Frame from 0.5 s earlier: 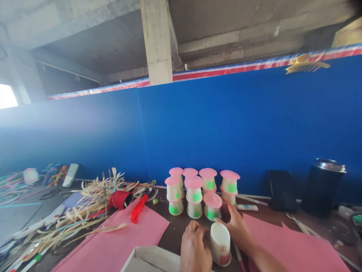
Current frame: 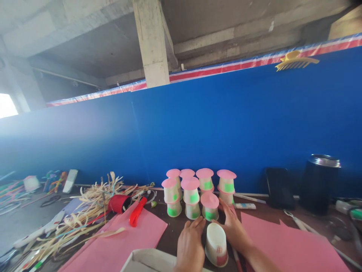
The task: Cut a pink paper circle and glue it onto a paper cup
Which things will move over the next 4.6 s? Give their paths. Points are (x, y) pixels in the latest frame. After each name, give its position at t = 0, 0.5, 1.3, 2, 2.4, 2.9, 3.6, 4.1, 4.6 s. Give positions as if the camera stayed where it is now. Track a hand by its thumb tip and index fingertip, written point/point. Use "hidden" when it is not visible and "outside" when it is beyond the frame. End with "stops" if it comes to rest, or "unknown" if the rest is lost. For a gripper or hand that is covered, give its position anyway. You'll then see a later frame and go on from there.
left hand: (198, 233)/(207, 218) (202, 226)/(208, 213) (198, 228)/(205, 213) (198, 231)/(204, 217) (198, 232)/(206, 226) (196, 231)/(204, 234) (197, 230)/(204, 233) (197, 231)/(204, 231) (196, 232)/(204, 229)
right hand: (215, 218)/(218, 197) (216, 218)/(218, 198) (215, 216)/(216, 197) (214, 214)/(214, 197) (226, 209)/(224, 198) (235, 189)/(240, 188) (223, 187)/(228, 181) (224, 183)/(231, 179) (223, 184)/(230, 178)

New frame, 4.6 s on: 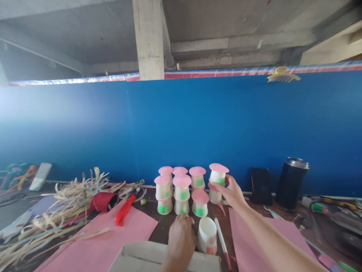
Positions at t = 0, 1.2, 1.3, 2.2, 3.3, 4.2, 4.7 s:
paper cup with pink lid and green patch: (218, 175) (201, 187) stops
right hand: (215, 181)/(220, 176) (200, 195)/(203, 186) (200, 195)/(204, 186) (200, 197)/(204, 187) (212, 198)/(215, 188) (216, 194)/(228, 181) (216, 194)/(226, 182)

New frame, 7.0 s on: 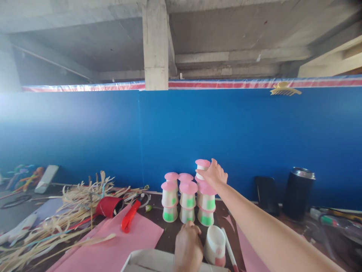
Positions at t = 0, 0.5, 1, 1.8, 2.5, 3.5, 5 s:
left hand: (193, 236)/(201, 235) (193, 236)/(201, 235) (193, 235)/(201, 234) (192, 236)/(201, 234) (192, 235)/(200, 234) (192, 236)/(201, 235) (176, 249)/(187, 240)
right hand: (199, 169)/(214, 159) (198, 170)/(213, 160) (197, 171)/(213, 160) (205, 175)/(216, 163) (202, 174)/(213, 162) (207, 171)/(218, 162) unknown

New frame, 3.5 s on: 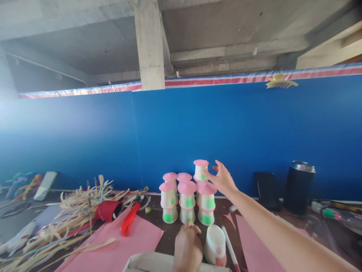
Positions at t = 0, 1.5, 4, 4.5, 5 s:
pink paper sheet: (260, 249) (260, 249) (284, 261) (297, 257) (305, 261)
left hand: (192, 236)/(201, 234) (175, 251)/(186, 242) outside (268, 271)/outside outside

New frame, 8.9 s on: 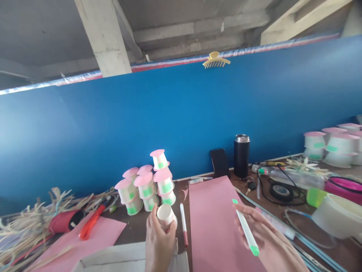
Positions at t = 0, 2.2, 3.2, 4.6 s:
white paper cup with red print: (166, 218) (208, 240) stops
white marker with green cap: (245, 227) (261, 200) stops
white marker with red cap: (184, 224) (183, 220) (247, 234) (260, 217)
left hand: (168, 217)/(155, 205) (182, 229)/(181, 221) unknown
right hand: (253, 216)/(239, 206) (263, 201)/(273, 193) (250, 227)/(234, 212) (255, 219)/(248, 222)

